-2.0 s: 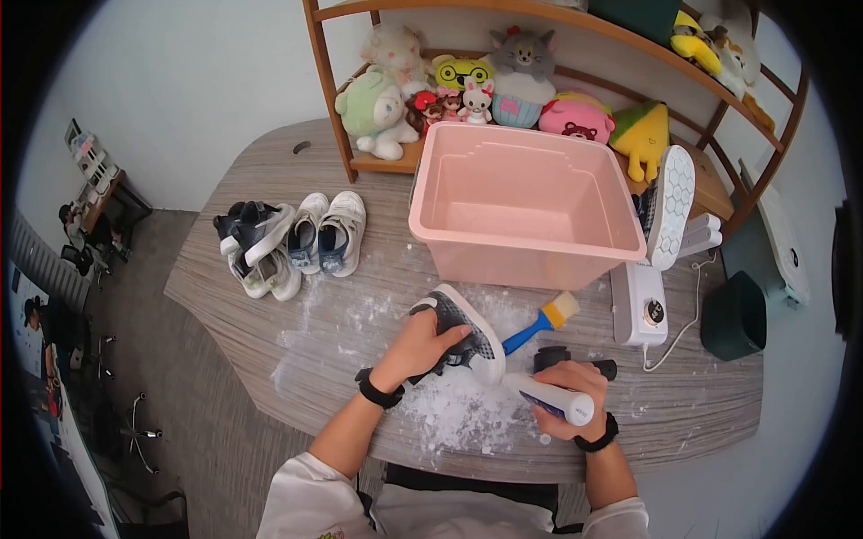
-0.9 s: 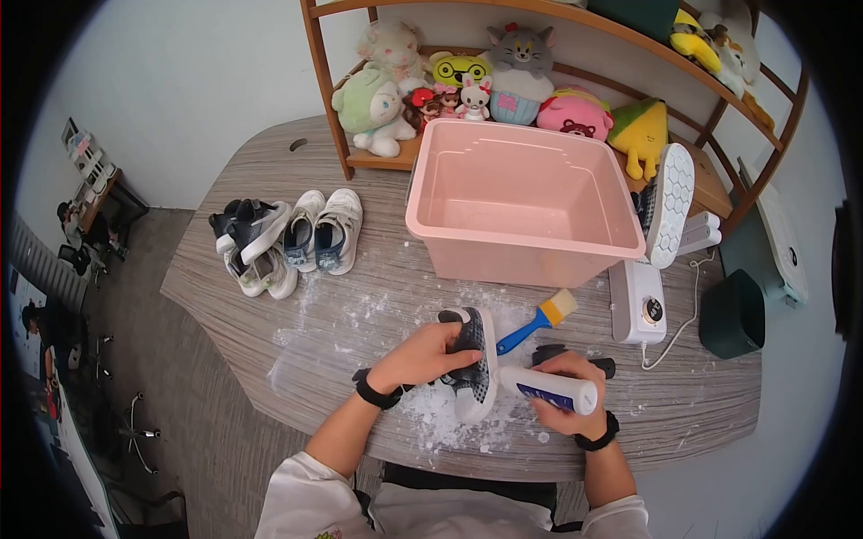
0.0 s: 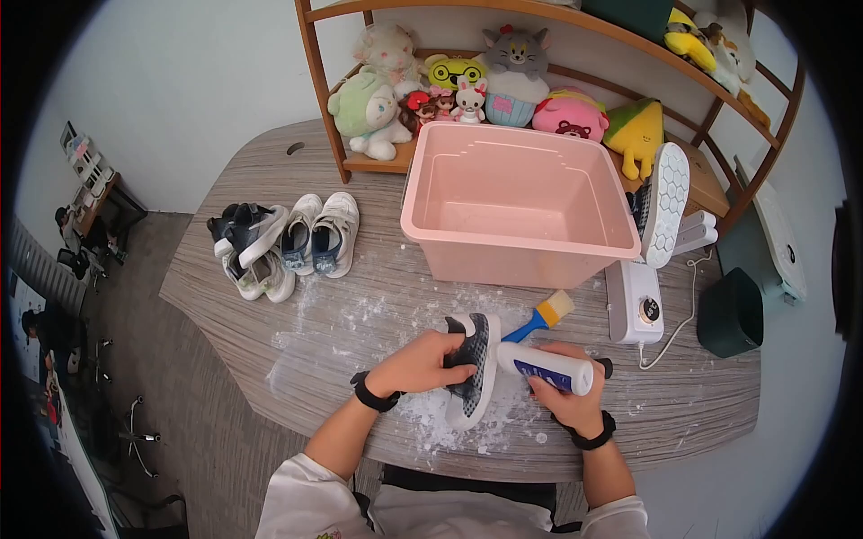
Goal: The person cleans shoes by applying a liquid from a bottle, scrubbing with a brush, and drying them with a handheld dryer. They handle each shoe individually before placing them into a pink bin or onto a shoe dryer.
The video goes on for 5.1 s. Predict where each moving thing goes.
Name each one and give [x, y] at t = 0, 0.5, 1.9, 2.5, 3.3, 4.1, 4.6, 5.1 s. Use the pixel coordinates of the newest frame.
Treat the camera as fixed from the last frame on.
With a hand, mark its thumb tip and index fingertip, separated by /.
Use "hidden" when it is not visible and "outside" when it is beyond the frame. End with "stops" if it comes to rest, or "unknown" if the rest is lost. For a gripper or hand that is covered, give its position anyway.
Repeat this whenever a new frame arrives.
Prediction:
dark checkered sneaker with white sole: [471, 368] [474, 370] [485, 384] [485, 385] [475, 370] [463, 324] stops
white bottle with blue label: [547, 368] [553, 368] [578, 352] [578, 354] [580, 342] [599, 314] [593, 310] [590, 309]
left hand: [474, 372]/[455, 363] [474, 377]/[461, 368] [474, 399]/[449, 385] [474, 397]/[450, 385] [466, 385]/[440, 370] [460, 324]/[449, 330] [457, 323]/[447, 324] [462, 327]/[449, 317]
right hand: [528, 382]/[539, 350] [530, 384]/[544, 348] [572, 356]/[582, 334] [568, 357]/[580, 335] [561, 355]/[576, 327] [588, 340]/[601, 305] [580, 344]/[595, 304] [591, 343]/[602, 313]

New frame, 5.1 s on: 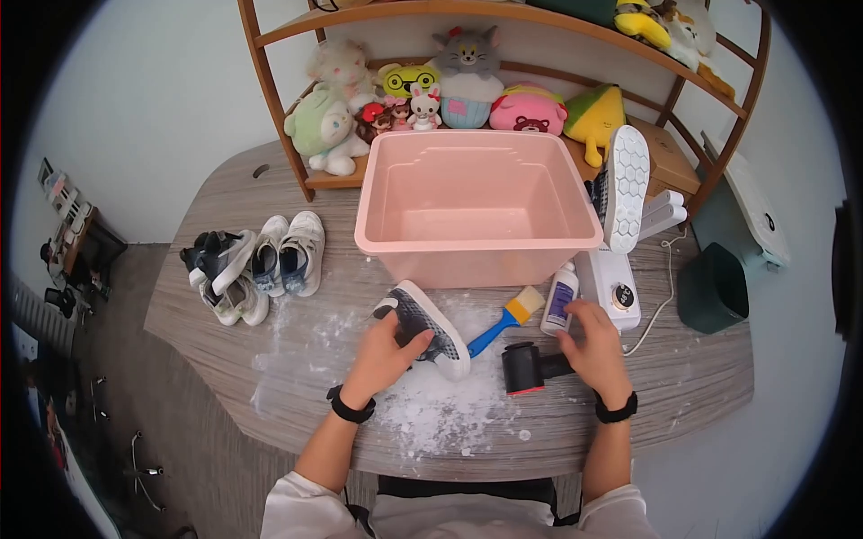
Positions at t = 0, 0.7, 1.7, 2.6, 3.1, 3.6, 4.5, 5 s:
dark checkered sneaker with white sole: [429, 330] [434, 343] [433, 342] [431, 340] [431, 340] [430, 341] [438, 364] [440, 364]
black and red handheld dryer: [529, 368] [512, 365] [482, 410] [482, 400] [484, 402] [485, 377] [484, 365] [483, 343]
left hand: [429, 333]/[417, 325] [430, 339]/[429, 333] [434, 332]/[411, 339] [435, 334]/[411, 340] [432, 335]/[412, 338] [430, 344]/[413, 353] [442, 360]/[424, 354] [442, 359]/[426, 354]
right hand: [563, 336]/[571, 305] [537, 382]/[536, 353] [502, 421]/[503, 396] [508, 401]/[503, 375] [508, 411]/[505, 382] [505, 394]/[512, 361] [507, 384]/[510, 358] [508, 368]/[508, 341]

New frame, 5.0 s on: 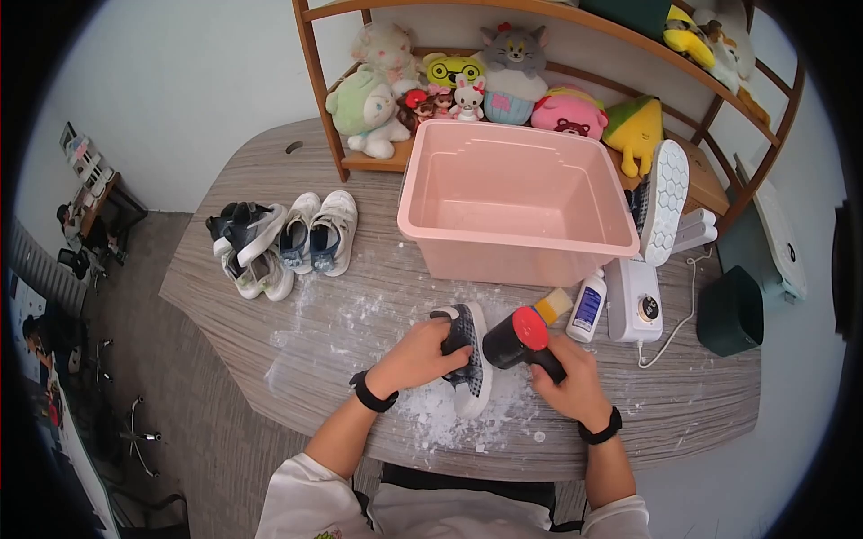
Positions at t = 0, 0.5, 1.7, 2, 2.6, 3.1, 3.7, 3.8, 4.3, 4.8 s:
dark checkered sneaker with white sole: [467, 357] [466, 359] [458, 357] [461, 356] [463, 326] [464, 327] [448, 306] [448, 305] [481, 319] [474, 320]
black and red handheld dryer: [519, 340] [511, 326] [511, 323] [521, 319] [531, 354] [520, 365] [521, 360] [524, 351] [529, 356] [517, 343]
left hand: [470, 353]/[453, 346] [471, 353]/[458, 343] [461, 320]/[441, 336] [465, 337]/[444, 344] [456, 355]/[462, 343] [441, 340]/[452, 339] [463, 362]/[462, 351] [463, 366]/[458, 358] [464, 384]/[457, 376] [471, 357]/[462, 356]
right hand: [535, 368]/[538, 340] [527, 364]/[536, 332] [531, 368]/[534, 329] [530, 367]/[544, 328] [533, 381]/[552, 351] [532, 384]/[545, 357] [532, 381]/[546, 356] [538, 377]/[549, 349] [542, 385]/[550, 348] [526, 369]/[539, 337]

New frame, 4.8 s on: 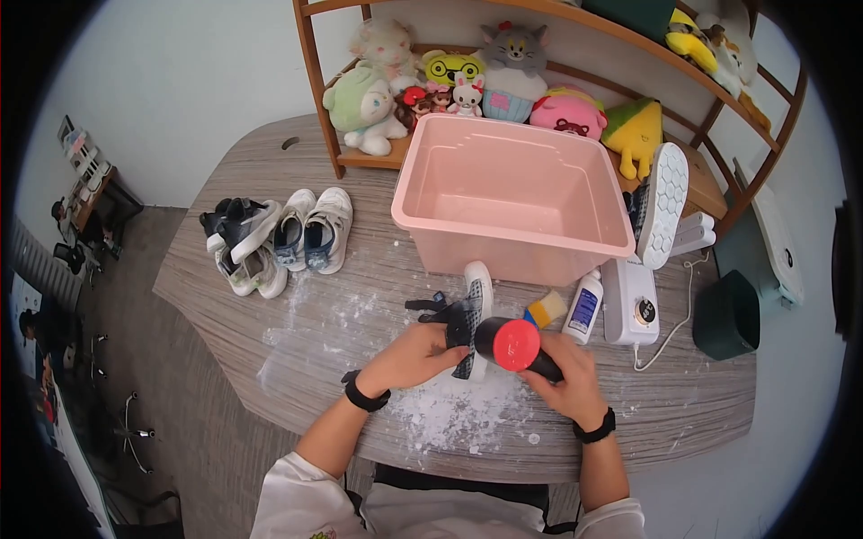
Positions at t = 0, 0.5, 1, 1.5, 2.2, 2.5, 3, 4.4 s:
dark checkered sneaker with white sole: [469, 321] [465, 322] [470, 332] [478, 339] [480, 342] [478, 340] [470, 327] [465, 315]
black and red handheld dryer: [512, 345] [500, 361] [534, 325] [555, 312] [554, 307] [551, 313] [524, 338] [497, 362]
left hand: [465, 359]/[456, 356] [448, 354]/[440, 351] [447, 361]/[428, 356] [446, 371]/[434, 363] [446, 371]/[440, 364] [444, 370]/[436, 362] [446, 358]/[440, 353] [441, 353]/[445, 343]
right hand: [521, 371]/[535, 339] [515, 383]/[522, 352] [537, 355]/[555, 328] [554, 346]/[571, 318] [567, 339]/[575, 319] [554, 347]/[572, 323] [531, 368]/[543, 342] [519, 381]/[523, 350]

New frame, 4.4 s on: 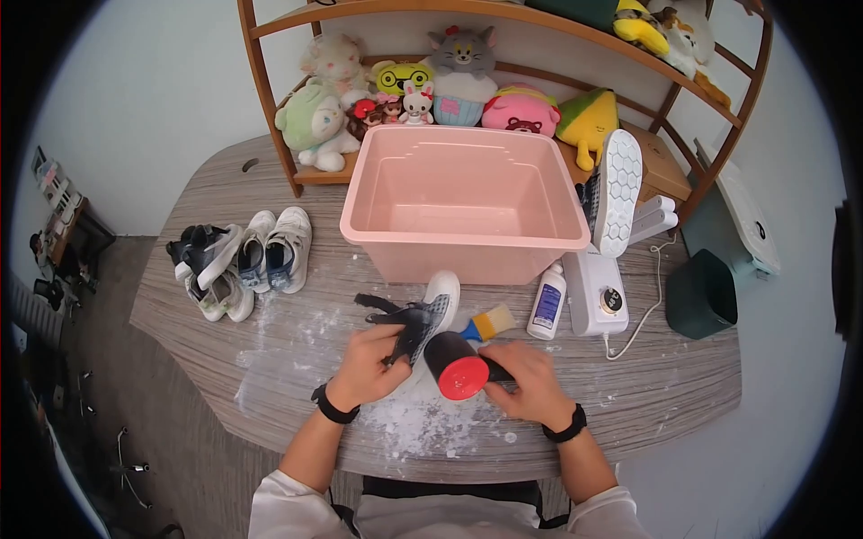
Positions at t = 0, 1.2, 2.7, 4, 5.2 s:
dark checkered sneaker with white sole: [423, 322] [460, 320] [472, 351] [478, 373] [714, 229]
black and red handheld dryer: [458, 365] [508, 335] [496, 316] stops
left hand: [403, 362]/[406, 351] [425, 362]/[417, 353] [425, 350]/[424, 337] [452, 400]/[457, 335] [429, 351]/[429, 338]
right hand: [484, 382]/[483, 351] [511, 351]/[520, 316] [477, 382]/[510, 308] [490, 403]/[510, 330] [711, 229]/[750, 224]

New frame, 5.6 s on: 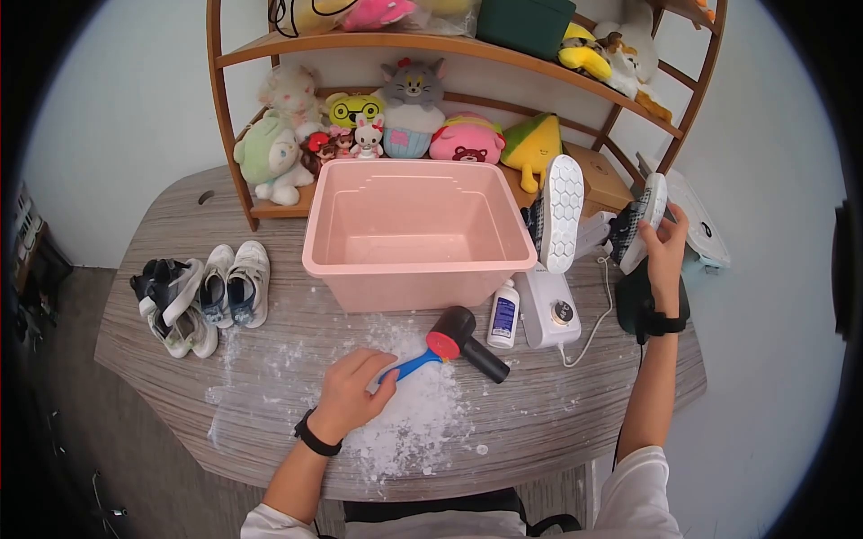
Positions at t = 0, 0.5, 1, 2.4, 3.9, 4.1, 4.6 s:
dark checkered sneaker with white sole: [638, 224] [635, 197] [625, 205] [627, 179] [611, 225] stops
right hand: [643, 221]/[667, 204] [638, 186]/[663, 175] [618, 204]/[641, 190] [622, 181]/[653, 170] [616, 285]/[629, 267] [560, 330]/[562, 318] [517, 355]/[519, 345]

